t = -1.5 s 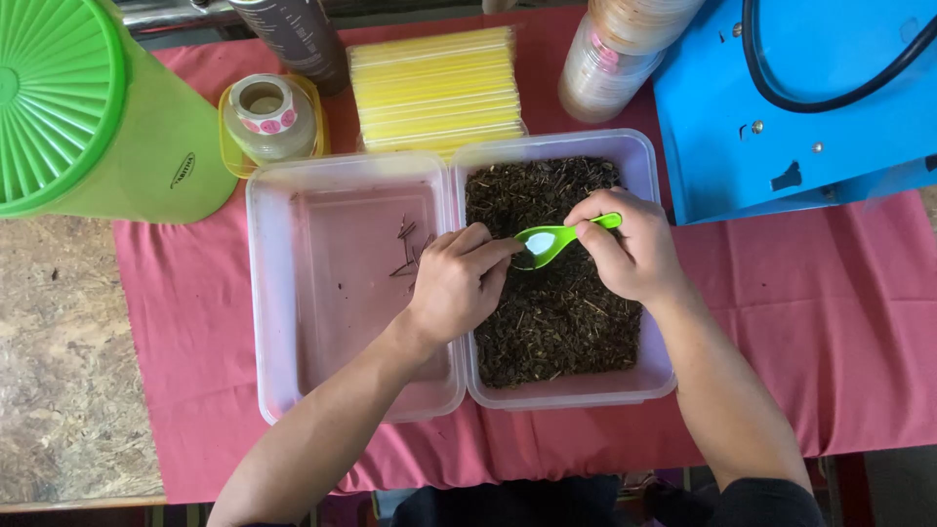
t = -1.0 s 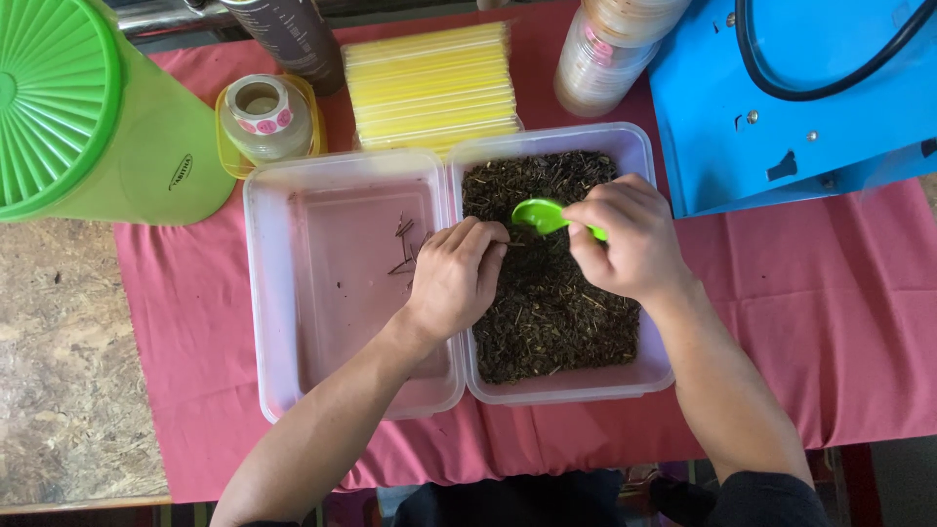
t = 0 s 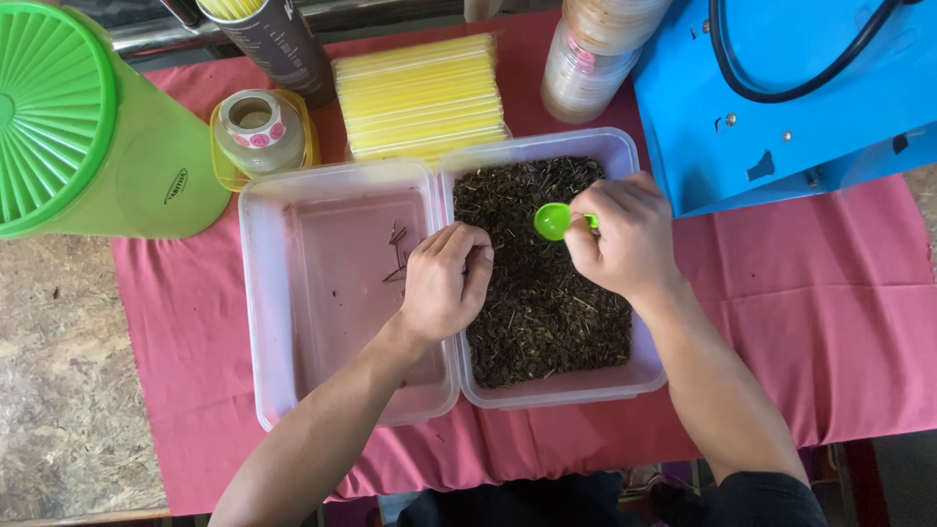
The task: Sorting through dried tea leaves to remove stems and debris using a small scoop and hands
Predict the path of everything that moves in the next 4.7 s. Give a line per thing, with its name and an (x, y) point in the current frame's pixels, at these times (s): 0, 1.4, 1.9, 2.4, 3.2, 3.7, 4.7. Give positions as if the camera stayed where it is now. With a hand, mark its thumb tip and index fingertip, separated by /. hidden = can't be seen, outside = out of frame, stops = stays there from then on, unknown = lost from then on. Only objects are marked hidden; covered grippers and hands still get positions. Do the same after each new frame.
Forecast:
small green plastic scoop: (559, 221) (533, 195) (539, 214) (533, 212) (539, 218) stops
right hand: (586, 214)/(576, 221) (555, 201)/(545, 202) (558, 202)/(553, 212) (551, 202)/(545, 206) (559, 200)/(552, 207) (564, 197)/(557, 201) (569, 195)/(561, 197)

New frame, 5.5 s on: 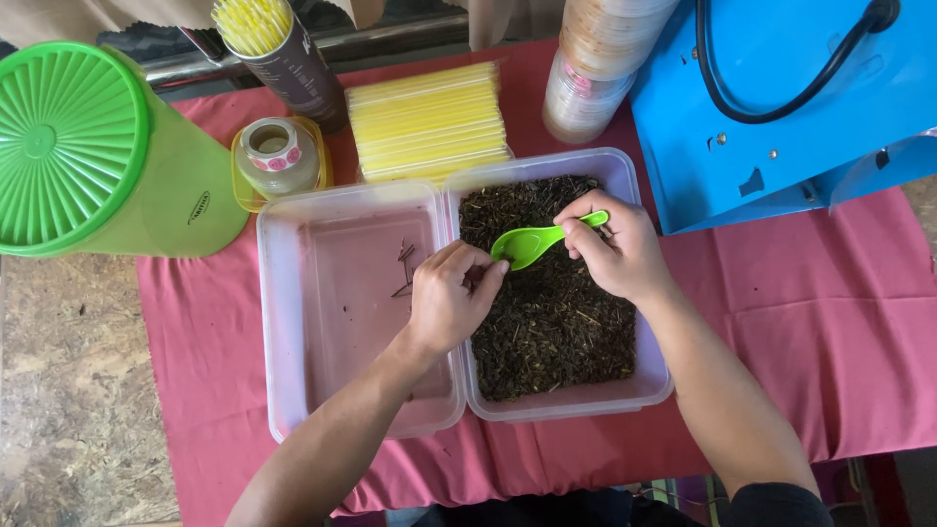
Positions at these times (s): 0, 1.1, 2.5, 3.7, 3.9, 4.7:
small green plastic scoop: (540, 242) (542, 241) (445, 265) (556, 231) (557, 232) (500, 310)
left hand: (501, 262)/(490, 269) (499, 260)/(500, 262) (427, 291)/(430, 286) (483, 250)/(488, 252) (482, 253)/(487, 250) (472, 256)/(483, 252)
right hand: (564, 224)/(559, 231) (565, 225)/(560, 234) (462, 255)/(456, 252) (573, 228)/(570, 230) (577, 232)/(574, 230) (523, 309)/(521, 316)

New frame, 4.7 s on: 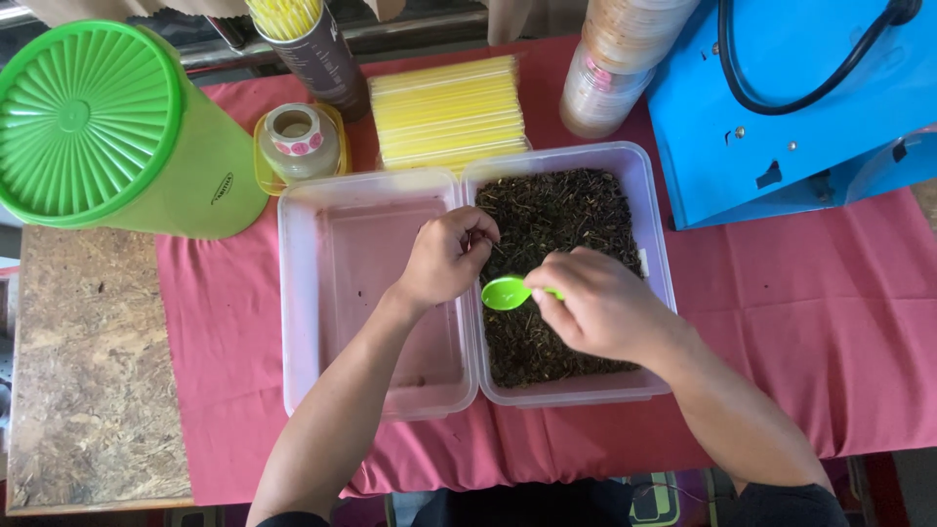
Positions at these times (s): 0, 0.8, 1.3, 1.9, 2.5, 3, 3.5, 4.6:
small green plastic scoop: (515, 293) (547, 263) (539, 258) (538, 255) (550, 234) (549, 235) (542, 225) (565, 234)
left hand: (487, 243)/(498, 240) (484, 251)/(492, 245) (485, 250)/(493, 244) (491, 238)/(496, 235) (509, 262)/(499, 248) (507, 257)/(499, 255) (501, 248)/(498, 250) (504, 249)/(504, 246)
right hand: (538, 293)/(535, 300) (567, 247)/(571, 263) (559, 244)/(559, 261) (558, 237)/(551, 248) (575, 214)/(567, 223) (574, 217)/(565, 224) (569, 238)/(556, 247) (588, 213)/(581, 224)

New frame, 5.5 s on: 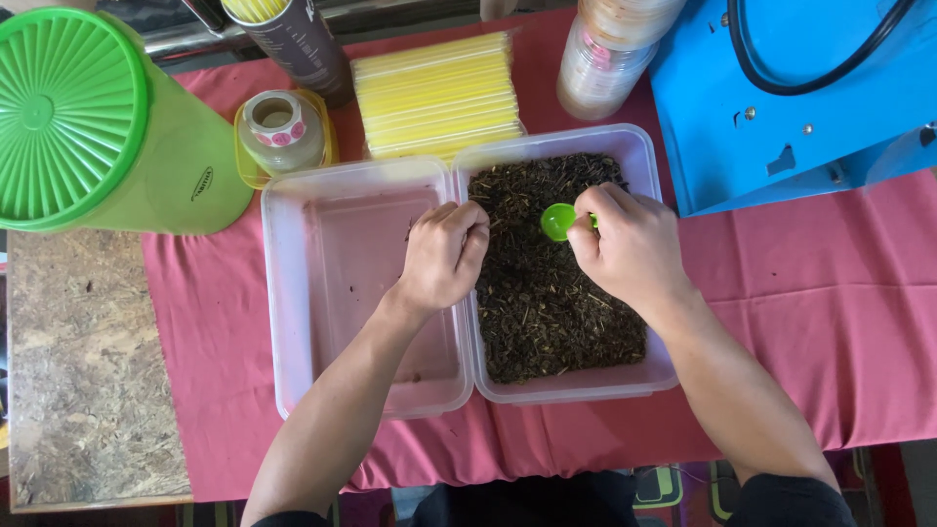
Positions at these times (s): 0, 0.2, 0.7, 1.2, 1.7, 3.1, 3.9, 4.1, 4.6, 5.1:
small green plastic scoop: (562, 221) (555, 226) (557, 204) (548, 221) (560, 214) (551, 223) (546, 226) (545, 227) (543, 226) (540, 217)
thin brown tea stem: hidden hidden hidden (508, 225) (507, 225) (512, 231) (514, 239) (516, 243) (512, 239) (508, 223)
left hand: (481, 229)/(482, 237) (487, 221)/(483, 237) (496, 227)/(496, 224) (497, 227)/(497, 223) (495, 232)/(498, 225) (501, 232)/(502, 229) (501, 245)/(501, 238) (504, 248)/(502, 242) (498, 244)/(498, 241) (498, 232)/(497, 224)
right hand: (591, 214)/(585, 222) (575, 208)/(572, 220) (585, 212)/(571, 218) (570, 219)/(571, 237) (579, 198)/(577, 206) (584, 200)/(575, 207) (575, 203)/(566, 209) (573, 205)/(564, 212) (571, 206)/(562, 211) (561, 211)/(554, 211)

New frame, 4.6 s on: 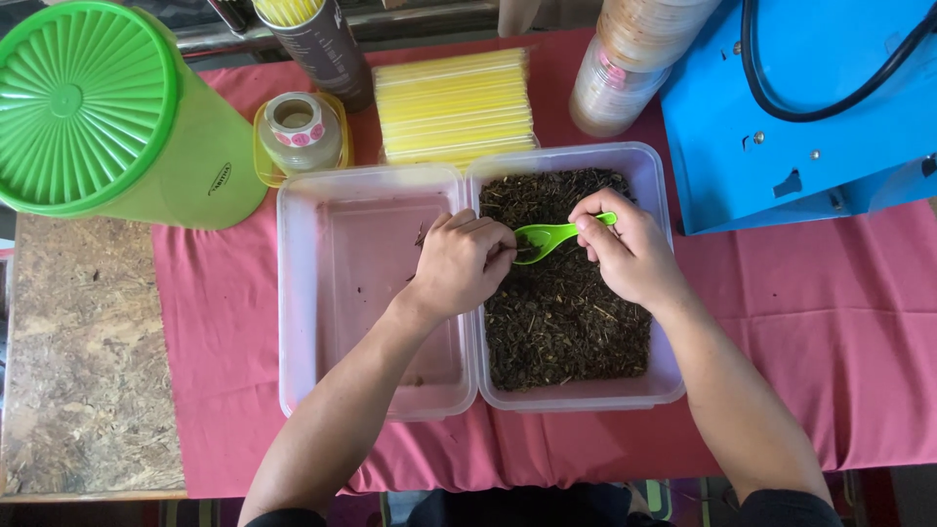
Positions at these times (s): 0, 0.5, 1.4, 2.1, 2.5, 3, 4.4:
left hand: (509, 253)/(509, 250) (510, 241)/(509, 233) (510, 233)/(513, 218) (504, 233)/(511, 223) stops
right hand: (583, 219)/(574, 223) (575, 223)/(567, 223) (577, 224)/(571, 224) (577, 233)/(570, 231) (578, 235)/(568, 236) (575, 232)/(568, 233) (605, 205)/(599, 212)

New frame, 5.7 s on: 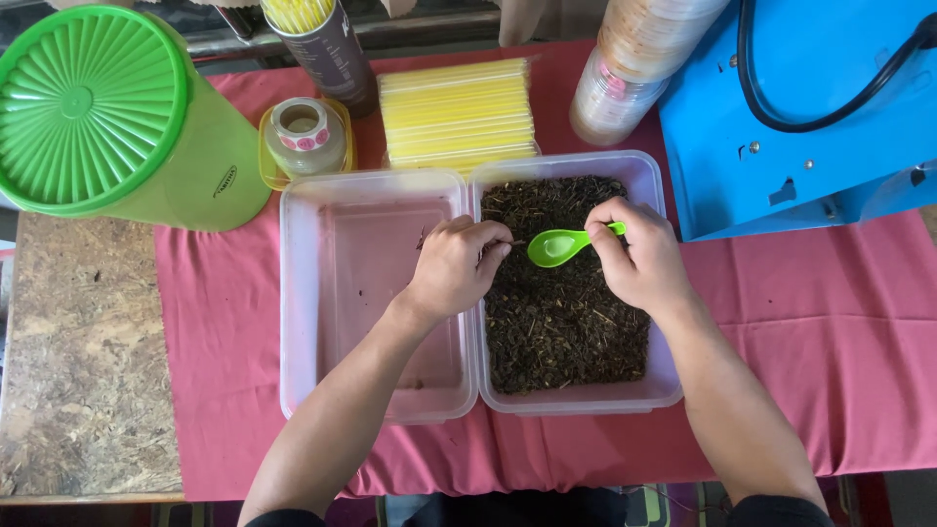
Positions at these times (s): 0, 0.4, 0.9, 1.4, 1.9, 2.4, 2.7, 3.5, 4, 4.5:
thin brown tea stem: (517, 243) (517, 246) (518, 247) (518, 249) (516, 247) (520, 253) (522, 252) (520, 254) (518, 255) (520, 263)
left hand: (506, 248)/(509, 241) (507, 248)/(512, 242) (507, 249)/(510, 245) (508, 251)/(511, 245) (509, 250)/(510, 244) (510, 254)/(512, 246) (512, 252)/(513, 246) (513, 263)/(514, 259) stops

